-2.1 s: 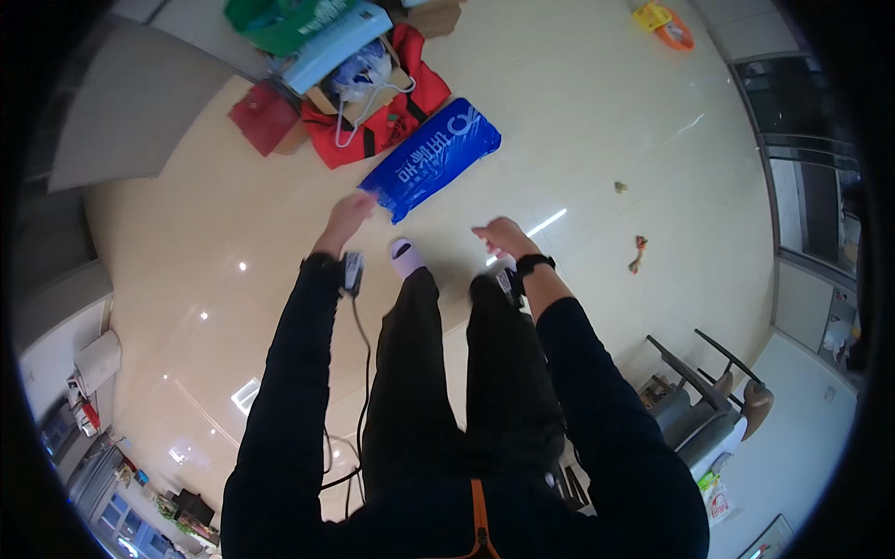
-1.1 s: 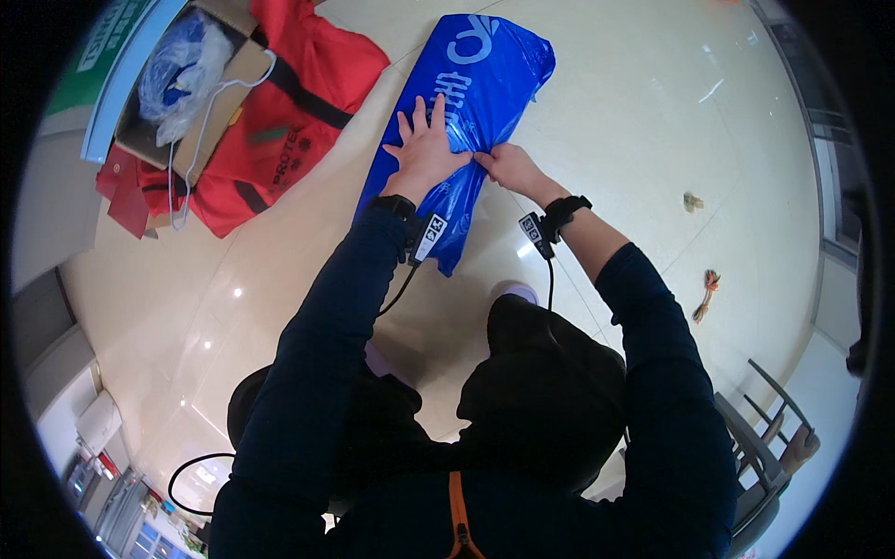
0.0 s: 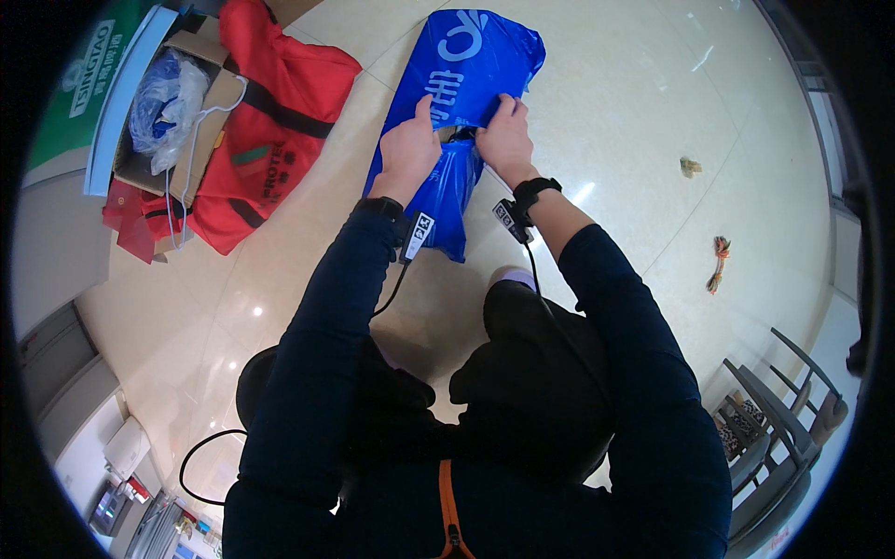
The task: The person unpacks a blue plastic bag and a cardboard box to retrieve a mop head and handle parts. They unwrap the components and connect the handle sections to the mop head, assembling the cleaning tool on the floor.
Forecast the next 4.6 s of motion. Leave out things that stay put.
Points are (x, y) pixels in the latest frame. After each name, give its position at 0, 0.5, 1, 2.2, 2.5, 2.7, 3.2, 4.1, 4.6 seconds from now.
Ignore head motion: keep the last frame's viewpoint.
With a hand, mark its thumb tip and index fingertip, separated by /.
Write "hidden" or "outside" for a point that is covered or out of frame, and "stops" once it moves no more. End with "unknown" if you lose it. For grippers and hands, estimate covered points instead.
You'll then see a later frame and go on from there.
blue plastic mailer bag: (454, 119) (456, 120) (459, 121) (467, 151) (460, 155) (463, 155) (456, 177) (465, 205) (463, 219)
left hand: (431, 132)/(426, 97) (411, 137)/(419, 118) (451, 106)/(456, 84) (454, 115)/(471, 103) (452, 114)/(467, 98) (454, 105)/(463, 95) (483, 115)/(478, 108) (467, 120)/(470, 89) (463, 94)/(471, 63)
right hand: (485, 129)/(505, 97) (511, 131)/(506, 124) (462, 104)/(463, 100) (466, 119)/(466, 123) (469, 144)/(486, 151) (471, 160)/(490, 159) (490, 114)/(490, 108) (486, 89)/(492, 86) (481, 90)/(484, 97)

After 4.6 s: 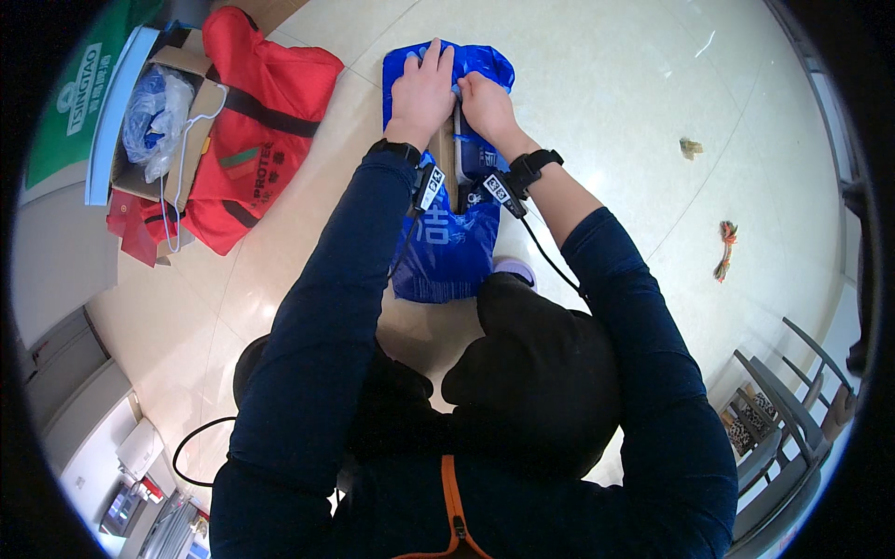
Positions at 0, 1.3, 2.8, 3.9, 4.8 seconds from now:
blue plastic mailer bag: (447, 210) (422, 235) (410, 273) (409, 261) (414, 240)
long cardboard box with blue label: (443, 157) (443, 157) (440, 198) (525, 69) (525, 69)
thick navy and white wipes pack: hidden hidden hidden (418, 182) (467, 40)
left hand: (442, 85)/(447, 54) (464, 105)/(473, 93) (411, 134)/(417, 130) (390, 130)/(395, 140) (373, 139)/(365, 128)
right hand: (460, 80)/(465, 87) (484, 107)/(494, 83) (454, 160)/(460, 135) (486, 145)/(483, 133) (482, 41)/(477, 7)

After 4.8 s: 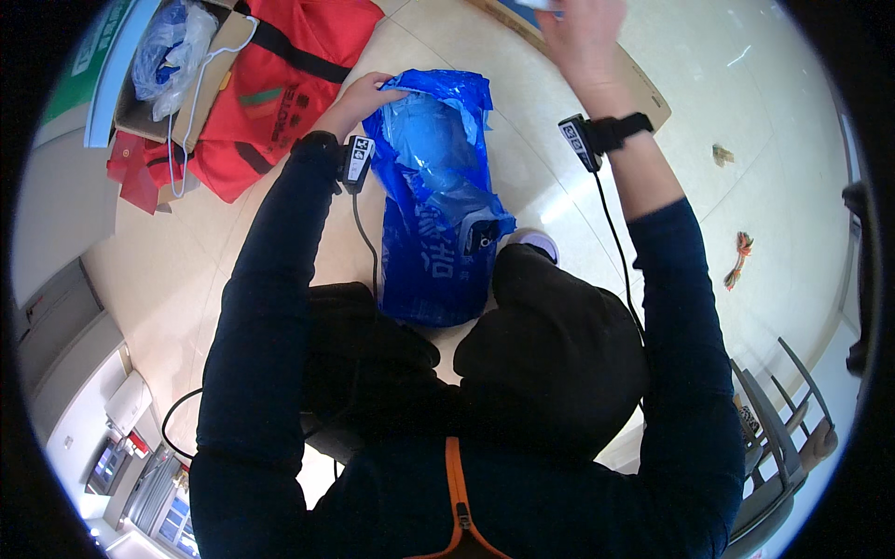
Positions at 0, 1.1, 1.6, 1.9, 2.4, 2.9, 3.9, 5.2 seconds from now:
blue plastic mailer bag: (436, 203) (443, 217) (423, 107) (433, 107) (404, 141) (303, 217) (185, 222) (246, 233)
long cardboard box with blue label: (615, 67) (615, 67) (615, 67) (615, 67) (615, 67) (615, 67) (580, 44) (549, 70)
thick navy and white wipes pack: (536, 6) (415, 14) stops
flat white and blue wipes pack: (481, 235) (446, 184) (537, 35) (483, 73) (516, 40) (489, 11) (487, 48) (487, 48)
left hand: (406, 93)/(397, 82) (401, 108)/(393, 89) (342, 97)/(355, 76) (375, 99)/(365, 57) (368, 141)/(390, 114) (279, 209)/(293, 195) (200, 245)/(185, 237) (282, 106)/(277, 70)
right hand: (545, 10)/outside (471, 197)/(429, 159) (565, 44)/outside (492, 74)/(490, 47) (562, 14)/outside (485, 59)/(480, 62) (630, 123)/(644, 112) (564, 142)/(582, 154)

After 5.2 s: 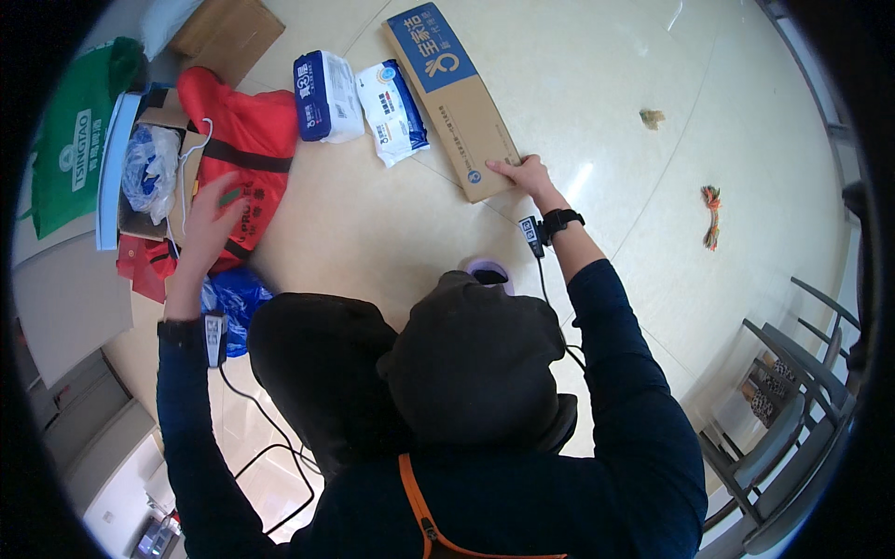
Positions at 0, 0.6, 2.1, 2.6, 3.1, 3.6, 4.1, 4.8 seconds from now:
long cardboard box with blue label: (454, 105) (445, 117) (450, 112) (453, 128) (454, 107) (455, 86) (457, 105) (484, 119)
left hand: (239, 201)/(229, 174) (445, 156)/(421, 156) (419, 139)/(438, 146) (422, 150)/(429, 152) (417, 96)/(444, 102) (416, 81)/(444, 85) (428, 132)/(454, 137) (458, 95)/(444, 62)
right hand: (489, 164)/(517, 170) (475, 164)/(480, 185) (483, 156)/(481, 152) (468, 166)/(466, 175) (519, 129)/(501, 130) (512, 134)/(514, 109) (508, 156)/(512, 146) (500, 161)/(502, 118)

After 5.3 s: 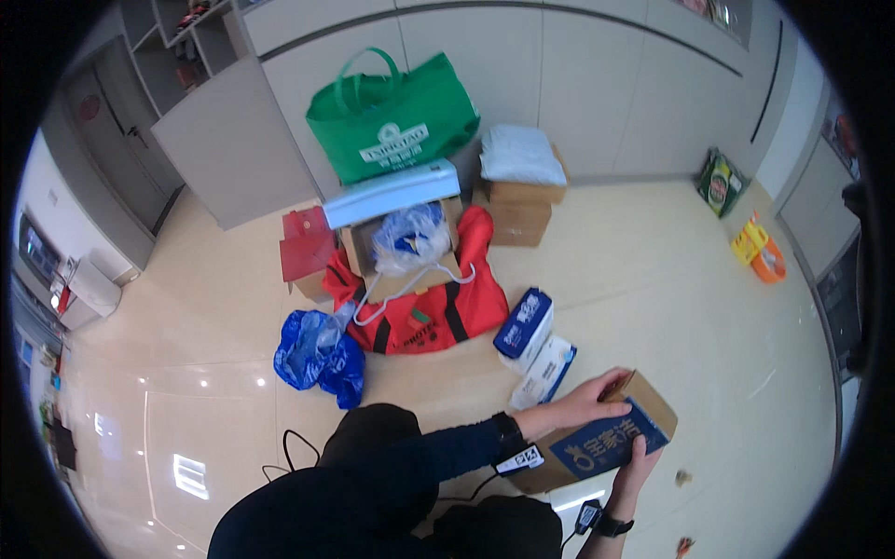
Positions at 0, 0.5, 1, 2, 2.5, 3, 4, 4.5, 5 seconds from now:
long cardboard box with blue label: (594, 440) (611, 430) (613, 417) (622, 378) (638, 386) (635, 388) (632, 395) (619, 391) (629, 393)
left hand: (625, 407)/(633, 375) (617, 391)/(627, 384) (601, 374)/(616, 371) (613, 324)/(629, 325) (621, 329)/(636, 326) (609, 331)/(625, 325) (607, 344)/(624, 335) (606, 350)/(622, 343) (616, 350)/(632, 345)
right hand: (638, 438)/(655, 419) (604, 451)/(645, 428) (605, 458)/(657, 432) (650, 420)/(657, 414) (652, 424)/(670, 411) (633, 423)/(664, 414) (627, 436)/(652, 426) (653, 437)/(660, 430) (661, 449)/(667, 445)

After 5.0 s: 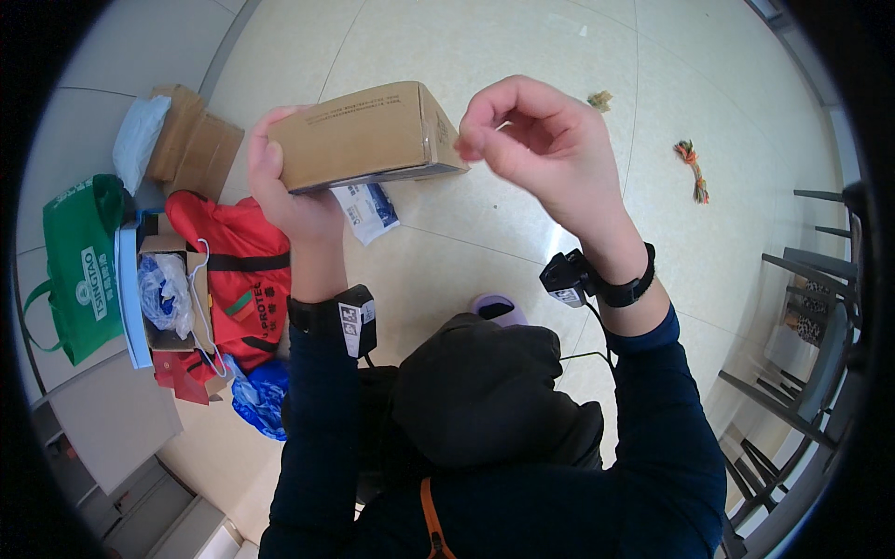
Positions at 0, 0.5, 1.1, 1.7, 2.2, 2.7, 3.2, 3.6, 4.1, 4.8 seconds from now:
long cardboard box with blue label: (361, 137) (363, 138) (373, 153) (379, 153) (376, 158) (377, 158) (376, 146) (370, 148) (383, 159) (386, 146)
left hand: (265, 149)/(291, 110) (269, 151)/(293, 110) (275, 178)/(294, 133) (275, 176)/(295, 130) (283, 172)/(305, 127) (284, 170)/(305, 124) (275, 156)/(298, 114) (279, 157)/(300, 114) (289, 159)/(311, 116) (293, 145)/(318, 105)
right hand: (465, 141)/(468, 128) (429, 180)/(462, 100) (436, 189)/(467, 80) (440, 190)/(470, 74) (483, 146)/(488, 113) (482, 147)/(499, 109) (494, 153)/(504, 106) (470, 135)/(479, 112) (492, 176)/(495, 159) (482, 149)/(477, 147)

